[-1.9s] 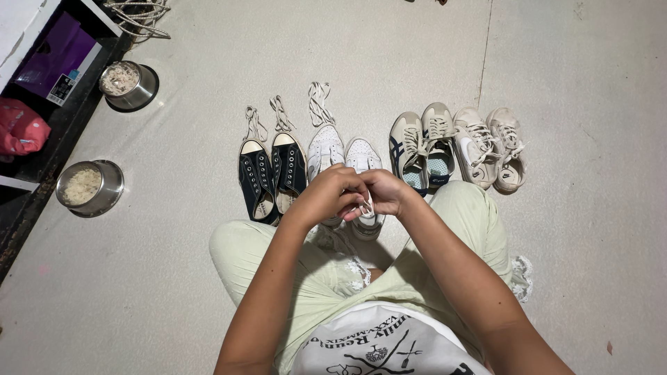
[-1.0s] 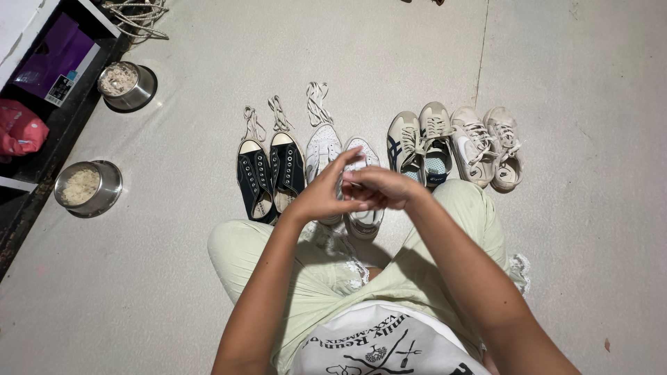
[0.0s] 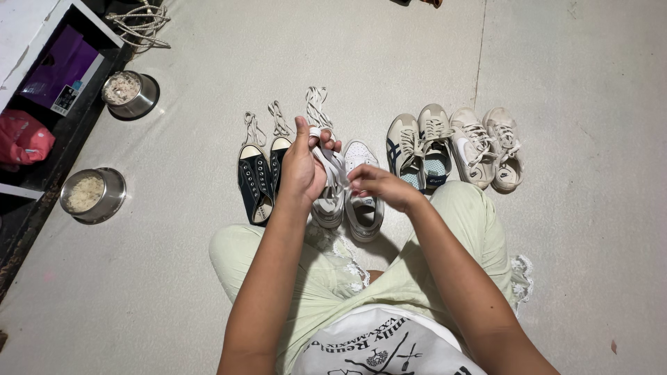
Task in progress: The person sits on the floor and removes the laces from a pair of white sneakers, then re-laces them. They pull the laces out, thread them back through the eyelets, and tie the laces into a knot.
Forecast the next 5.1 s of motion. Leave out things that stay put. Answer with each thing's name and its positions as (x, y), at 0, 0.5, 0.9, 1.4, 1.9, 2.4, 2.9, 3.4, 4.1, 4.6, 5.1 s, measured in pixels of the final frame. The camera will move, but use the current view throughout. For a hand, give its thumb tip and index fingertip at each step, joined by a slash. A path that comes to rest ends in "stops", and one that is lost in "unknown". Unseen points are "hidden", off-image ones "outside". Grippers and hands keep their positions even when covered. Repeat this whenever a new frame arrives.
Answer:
white flat shoelace: (330, 162) (332, 156) (334, 141) (349, 98) (335, 76) stops
beige sneaker with navy stripes: (404, 151) (404, 151) (404, 151) (404, 151) (404, 151) (404, 151) (404, 151) (404, 151) (380, 161) stops
beige sneaker with navy stripes: (436, 146) (436, 146) (436, 146) (436, 146) (436, 146) (436, 146) (436, 146) (436, 146) (408, 141) stops
cream shoelace: (407, 145) (407, 145) (407, 145) (407, 145) (407, 145) (407, 145) (407, 145) (407, 145) (407, 145) (407, 145) (382, 157)
left hand: (295, 116)/(317, 135) (316, 115)/(331, 133) (331, 113)/(336, 126) (325, 135)/(329, 140) (336, 142)/(338, 143) (357, 157)/(360, 158) (373, 159)/(373, 161) (352, 210)/(364, 176) (372, 176)/(366, 156) (377, 167)/(376, 164) (377, 167)/(373, 166)
right hand: (354, 183)/(348, 181) (333, 177)/(330, 150) (340, 169)/(344, 186) (353, 111)/(352, 125) (347, 141)/(353, 134) (364, 166)/(362, 164) (372, 171)/(376, 161) (377, 196)/(382, 182) (391, 214)/(390, 202) (392, 201)/(391, 194) (387, 173)/(388, 175)

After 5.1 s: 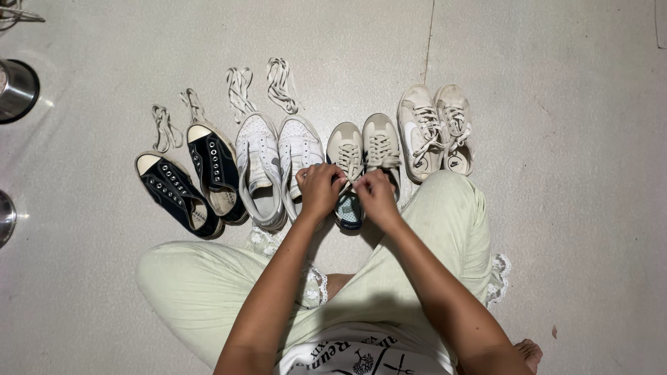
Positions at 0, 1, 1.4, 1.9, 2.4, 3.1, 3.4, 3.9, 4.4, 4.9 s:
left hand: (345, 179)/(341, 177) (345, 181)/(344, 179) (344, 180)/(343, 179) (344, 159)/(340, 167) (282, 135)/(291, 143) (348, 180)/(340, 165) (339, 177)/(336, 168) (361, 185)/(359, 180) (329, 169)/(326, 161) (358, 182)/(358, 174)
right hand: (357, 184)/(358, 185) (351, 179)/(356, 176) (402, 140)/(395, 127) (366, 177)/(368, 171) (411, 152)/(415, 155) (362, 182)/(371, 185) (372, 181)/(379, 186) (367, 183)/(373, 188) stops

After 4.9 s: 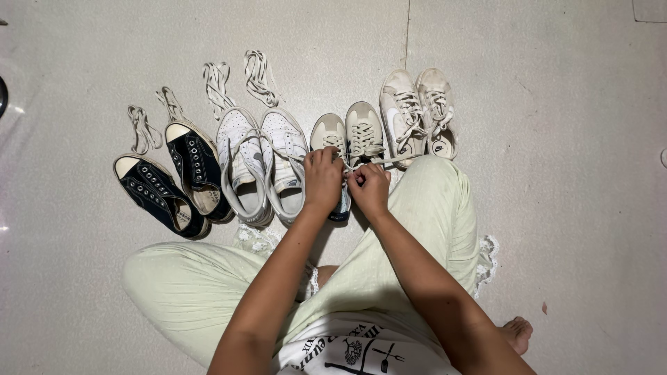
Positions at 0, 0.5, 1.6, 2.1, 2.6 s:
cream shoelace: (333, 150) (330, 157) (319, 158) (328, 158) (328, 158)
left hand: (340, 173)/(339, 165) (310, 159)/(304, 156) (258, 150)/(254, 145) (320, 178)/(313, 177) (317, 179)/(312, 182)
right hand: (349, 175)/(356, 180) (349, 175)/(356, 180) (347, 175)/(356, 181) (347, 176)/(355, 181) (347, 177)/(351, 166)

